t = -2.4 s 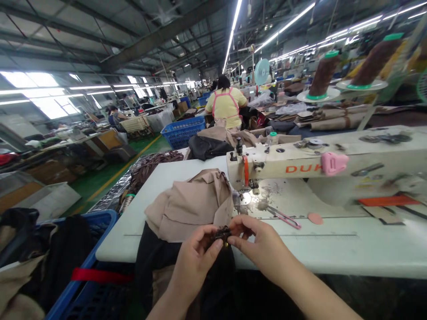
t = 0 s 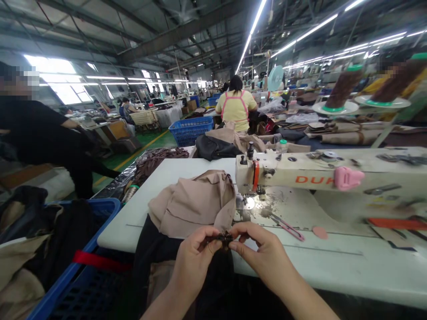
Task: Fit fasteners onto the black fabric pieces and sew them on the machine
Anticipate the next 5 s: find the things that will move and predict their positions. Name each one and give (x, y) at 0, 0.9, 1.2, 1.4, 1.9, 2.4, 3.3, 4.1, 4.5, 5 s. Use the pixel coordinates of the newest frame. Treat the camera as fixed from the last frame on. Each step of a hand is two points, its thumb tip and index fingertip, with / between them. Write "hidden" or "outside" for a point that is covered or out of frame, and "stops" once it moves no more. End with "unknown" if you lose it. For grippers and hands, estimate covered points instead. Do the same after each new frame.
black and beige fabric piece with brass fasteners: (187, 233) (186, 232) (186, 233) (187, 233) (186, 233) (186, 232) (186, 232) (166, 252) (117, 253) outside
left hand: (220, 239)/(221, 237) (220, 240)/(220, 238) (219, 239)/(220, 237) (220, 239)/(220, 237) (220, 238)/(221, 235) (218, 236)/(218, 235) (216, 235)/(221, 237) (175, 217)/(180, 219) (95, 199)/(109, 199) outside
right hand: (232, 243)/(231, 236) (235, 236)/(227, 234) (236, 238)/(228, 237) (234, 243)/(228, 239) (230, 237)/(227, 239) (230, 236)/(227, 238) (230, 234)/(227, 237) (196, 221)/(193, 226) (104, 205)/(108, 198) outside

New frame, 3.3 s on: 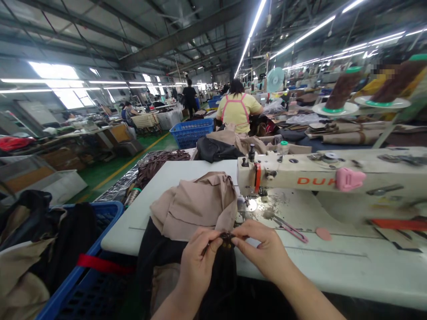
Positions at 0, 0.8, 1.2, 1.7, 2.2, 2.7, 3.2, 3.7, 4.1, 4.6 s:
black and beige fabric piece with brass fasteners: (189, 235) (170, 255) (122, 256) outside (150, 199) (186, 198) stops
left hand: (219, 238)/(224, 239) (178, 220)/(184, 222) (100, 203)/(113, 202) outside (215, 194)/(213, 192) (242, 203)/(244, 207) (245, 206)/(245, 210) (245, 205)/(244, 208) stops
right hand: (233, 237)/(230, 239) (200, 224)/(197, 229) (109, 209)/(113, 202) outside (205, 194)/(210, 192) (243, 212)/(243, 221) (251, 218)/(253, 222) (252, 217)/(246, 215) stops

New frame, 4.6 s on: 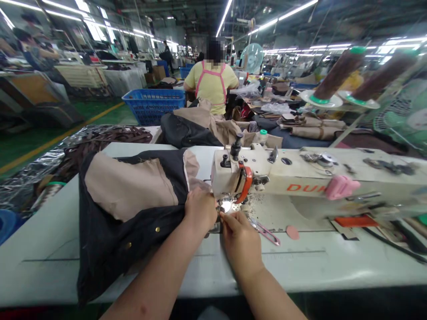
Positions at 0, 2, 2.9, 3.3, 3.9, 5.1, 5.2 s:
left hand: (215, 202)/(214, 205) (213, 208)/(218, 203) stops

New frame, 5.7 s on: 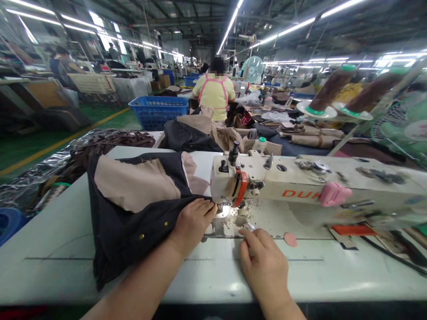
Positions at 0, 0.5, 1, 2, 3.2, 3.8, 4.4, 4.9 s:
right hand: (247, 236)/(241, 230) (336, 249)/(335, 228) (334, 250)/(330, 229) (334, 249)/(333, 226) (225, 236)/(220, 218) (227, 236)/(221, 216) (229, 236)/(222, 215) (231, 239)/(224, 218)

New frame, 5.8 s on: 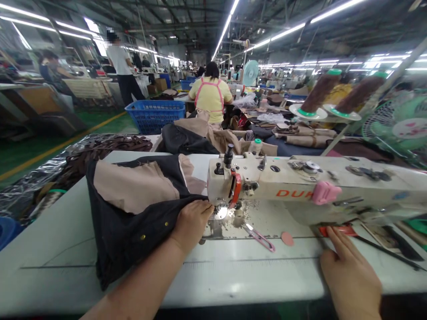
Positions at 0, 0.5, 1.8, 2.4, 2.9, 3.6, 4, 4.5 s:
black and beige fabric piece with brass fasteners: (143, 207) (141, 208) (141, 208) (144, 197) (104, 213) (87, 244) (84, 252) (90, 250)
left hand: (210, 210)/(214, 209) (211, 213)/(215, 211) (208, 213)/(216, 211) (211, 214)/(206, 200) (169, 228)/(169, 217) (163, 261)/(165, 238) (160, 268)/(162, 245) (164, 279)/(171, 242)
right hand: (332, 247)/(328, 225) (331, 248)/(324, 228) (339, 254)/(344, 224) (345, 262)/(347, 229) (335, 249)/(346, 224) (191, 273)/(187, 264) (166, 283)/(174, 275) (173, 277)/(176, 281)

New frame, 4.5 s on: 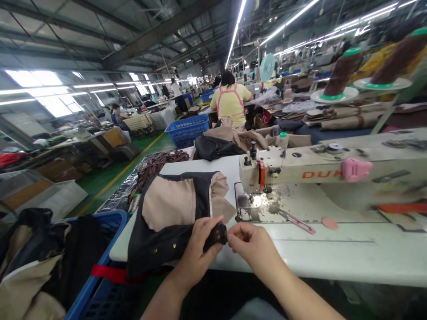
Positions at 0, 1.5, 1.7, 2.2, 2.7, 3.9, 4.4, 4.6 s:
black and beige fabric piece with brass fasteners: (177, 218) (183, 215) (183, 215) (182, 219) (174, 217) (173, 208) (177, 227) (179, 237)
left hand: (220, 242)/(221, 218) (209, 233)/(211, 217) (210, 234)/(212, 218) (189, 217)/(193, 208) (141, 188)/(139, 194) (170, 219)/(172, 213) (179, 258)/(177, 277) (196, 301)/(193, 313)
right hand: (227, 237)/(229, 241) (215, 225)/(217, 236) (219, 227)/(217, 235) (243, 233)/(242, 240) (247, 236)/(244, 241) (246, 235)/(241, 237) (235, 222)/(232, 218) (218, 217)/(222, 210)

